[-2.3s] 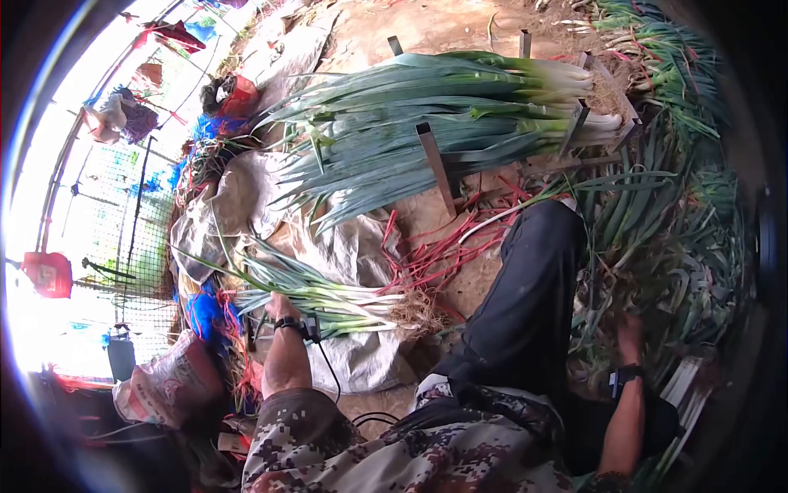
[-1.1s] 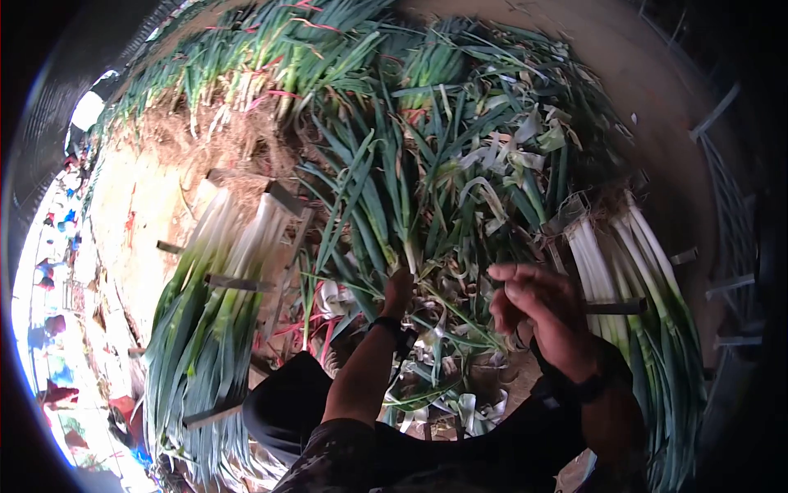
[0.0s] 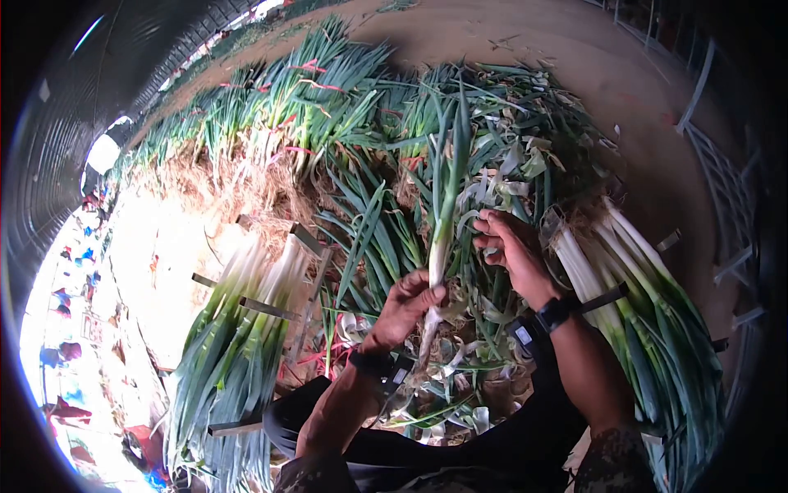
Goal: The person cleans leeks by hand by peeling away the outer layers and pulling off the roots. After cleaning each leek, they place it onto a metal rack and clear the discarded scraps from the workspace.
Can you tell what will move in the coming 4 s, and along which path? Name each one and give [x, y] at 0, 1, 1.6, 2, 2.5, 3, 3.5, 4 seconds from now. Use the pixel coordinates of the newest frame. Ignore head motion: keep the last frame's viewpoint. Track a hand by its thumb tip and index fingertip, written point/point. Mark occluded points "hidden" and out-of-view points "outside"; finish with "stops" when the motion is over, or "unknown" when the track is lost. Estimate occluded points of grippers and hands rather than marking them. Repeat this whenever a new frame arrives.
slender leek with a curved stalk: [443, 228] [420, 265] [446, 246] [389, 265] [386, 269] [393, 261] [368, 274] [357, 281]
left hand: [440, 292]/[443, 286] [412, 291]/[418, 285] [397, 319]/[403, 307] [371, 269]/[377, 270] [371, 271]/[377, 267] [384, 312]/[374, 313] [368, 283]/[371, 273] [360, 281]/[354, 277]
right hand: [494, 215]/[483, 215] [427, 256]/[420, 244] [456, 229]/[446, 227] [446, 219]/[416, 232] [381, 267]/[380, 261] [395, 256]/[386, 248] [383, 268]/[381, 258] [373, 299]/[374, 292]

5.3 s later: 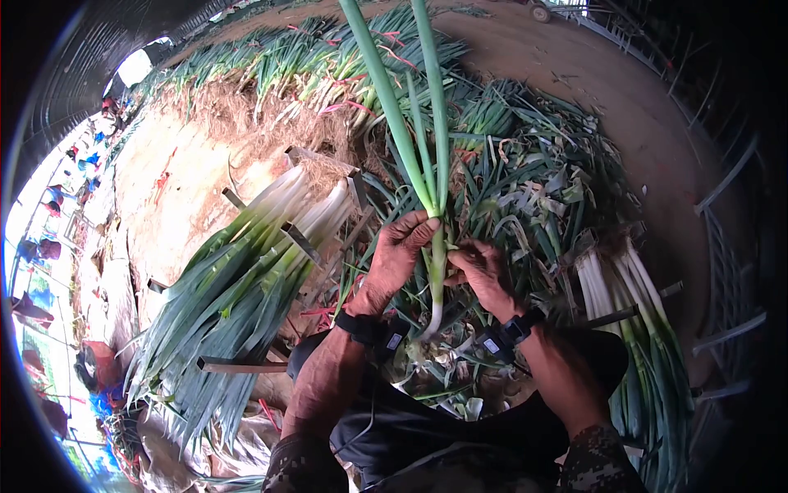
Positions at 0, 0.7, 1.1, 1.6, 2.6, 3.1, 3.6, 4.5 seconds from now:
slender leek with a curved stalk: [437, 224] [410, 203] [396, 206] [373, 194] [305, 208] [290, 211] [261, 216] [331, 204]
left hand: [435, 226]/[440, 219] [398, 198]/[419, 194] [386, 204]/[405, 206] [363, 192]/[379, 189] [284, 202]/[298, 197] [272, 206]/[285, 201] [249, 212]/[263, 204] [315, 196]/[328, 193]
right hand: [451, 254]/[449, 252] [431, 252]/[432, 253] [450, 318]/[454, 316] [417, 277]/[418, 264] [445, 331]/[448, 331] [425, 338]/[425, 322] [475, 372]/[472, 363] [411, 265]/[412, 260]

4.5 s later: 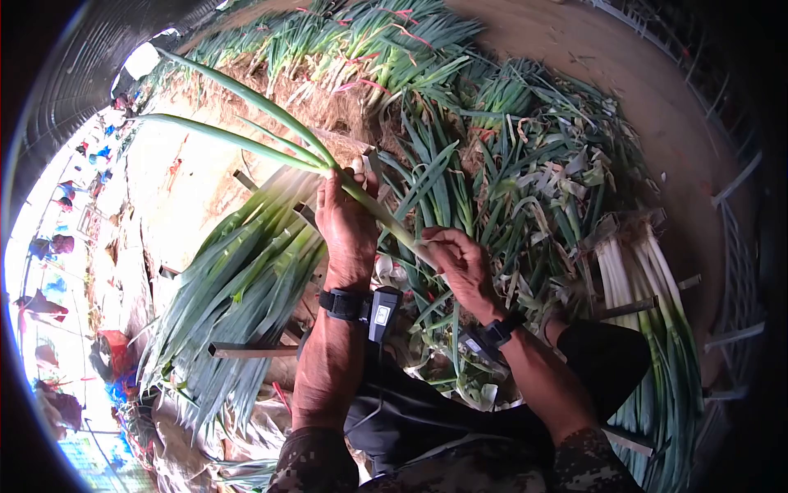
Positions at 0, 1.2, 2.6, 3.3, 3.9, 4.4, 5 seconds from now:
slender leek with a curved stalk: [345, 182] [307, 190] [282, 199] [276, 200] [305, 198] [302, 194] [352, 199]
left hand: [328, 174]/[341, 171] [290, 182]/[303, 178] [264, 191]/[279, 180] [253, 188]/[267, 176] [287, 188]/[304, 167] [268, 185]/[303, 169] [319, 180]/[361, 176]
right hand: [430, 247]/[430, 242] [505, 261]/[501, 261] [504, 295]/[503, 293] [522, 316]/[519, 319] [431, 300]/[432, 288] [435, 291]/[435, 287] [409, 268]/[411, 256]

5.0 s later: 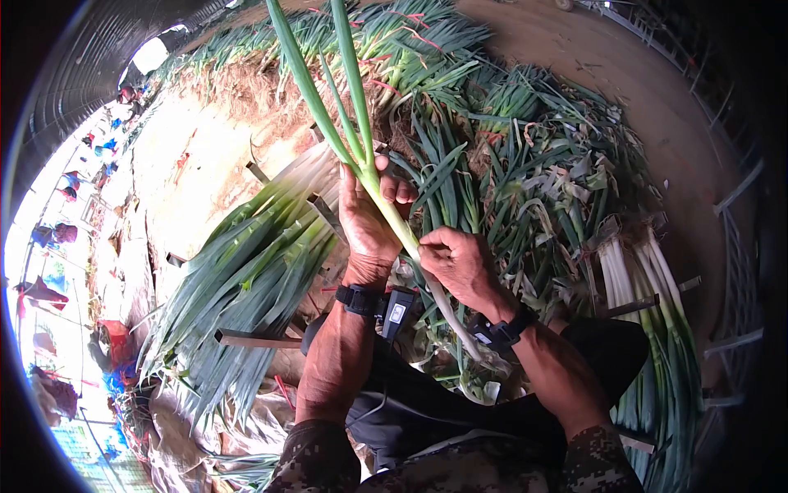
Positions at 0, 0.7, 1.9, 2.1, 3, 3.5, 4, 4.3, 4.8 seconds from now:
slender leek with a curved stalk: [372, 185] [320, 180] [334, 182] [337, 182] [360, 191] [360, 192] [329, 194] [299, 190] [299, 190]
left hand: [342, 165]/[382, 162] [294, 170]/[326, 162] [300, 169]/[339, 155] [304, 170]/[343, 157] [335, 171]/[365, 169] [348, 174]/[363, 179] [308, 175]/[324, 175] [281, 173]/[296, 171] [274, 177]/[294, 169]
right hand: [423, 254]/[424, 243] [475, 254]/[465, 255] [422, 281]/[426, 275] [424, 280]/[426, 273] [429, 297]/[433, 289] [439, 302]/[443, 294] [487, 329]/[492, 321] [501, 341]/[503, 332] [458, 301]/[457, 295]

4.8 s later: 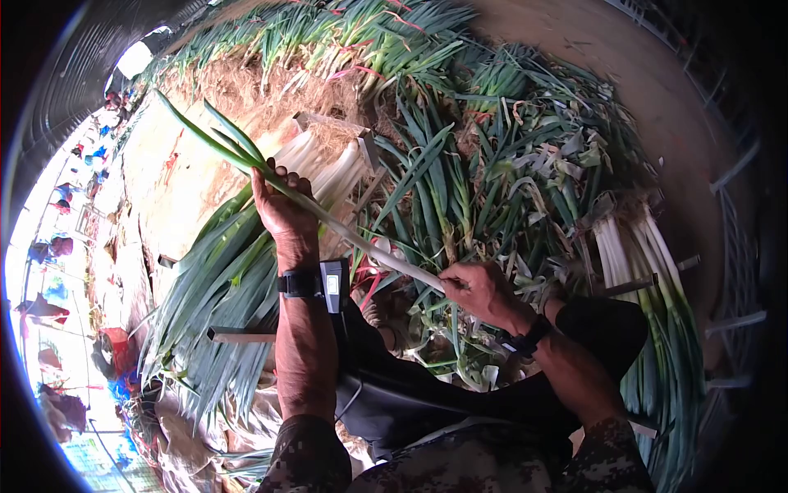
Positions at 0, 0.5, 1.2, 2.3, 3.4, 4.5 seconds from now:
slender leek with a curved stalk: [275, 181] [277, 183] [138, 367] hidden hidden hidden
thick leek with broad leaves: [465, 212] [465, 212] [465, 212] [465, 212] [494, 196] [552, 173]
left hand: [251, 170]/[270, 161] [250, 173]/[274, 156] [151, 362]/[131, 353] [399, 184]/[407, 177] [515, 248]/[514, 250] [463, 293]/[459, 294]
right hand: [445, 285]/[444, 279] [458, 282]/[459, 277] [480, 299]/[479, 299] [519, 236]/[512, 235] [569, 205]/[559, 202] [572, 180]/[559, 176]

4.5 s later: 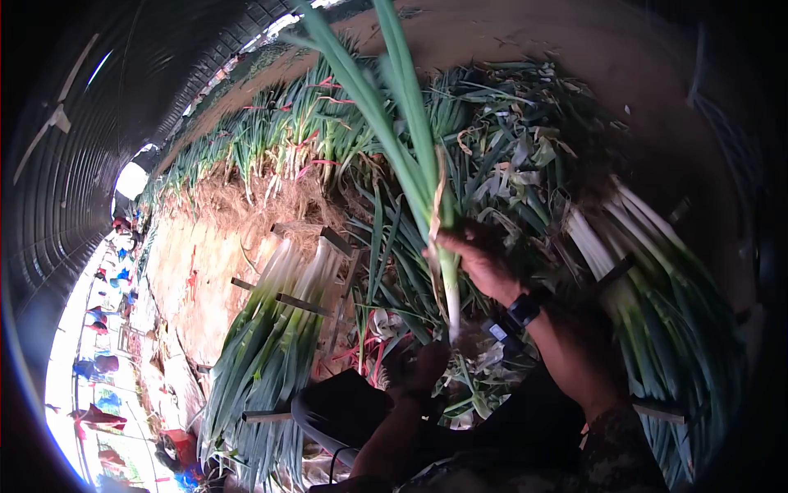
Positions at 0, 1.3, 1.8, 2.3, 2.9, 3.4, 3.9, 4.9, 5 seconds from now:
thick leek with broad leaves: [440, 228] [388, 258] [337, 264] [304, 269] [338, 265] [335, 270] [288, 289] [290, 278] [280, 284]
long outer leek leaf with pale sheath: hidden hidden hidden hidden [302, 201] [300, 215] [231, 249] [322, 318] [330, 329]
left hand: [447, 341]/[445, 341] [373, 284]/[381, 278] [334, 256]/[348, 261] [283, 269]/[298, 256] [315, 252]/[338, 244] [298, 260]/[331, 244] [242, 282]/[271, 267] [269, 272]/[286, 262] [263, 276]/[279, 268]
right hand: [443, 235]/[438, 232] [404, 267]/[407, 272] [399, 288]/[402, 289] [428, 295]/[436, 279] [377, 295]/[379, 287] [391, 294]/[398, 294] [418, 300]/[419, 288] [388, 371]/[405, 364] [405, 387]/[422, 381]

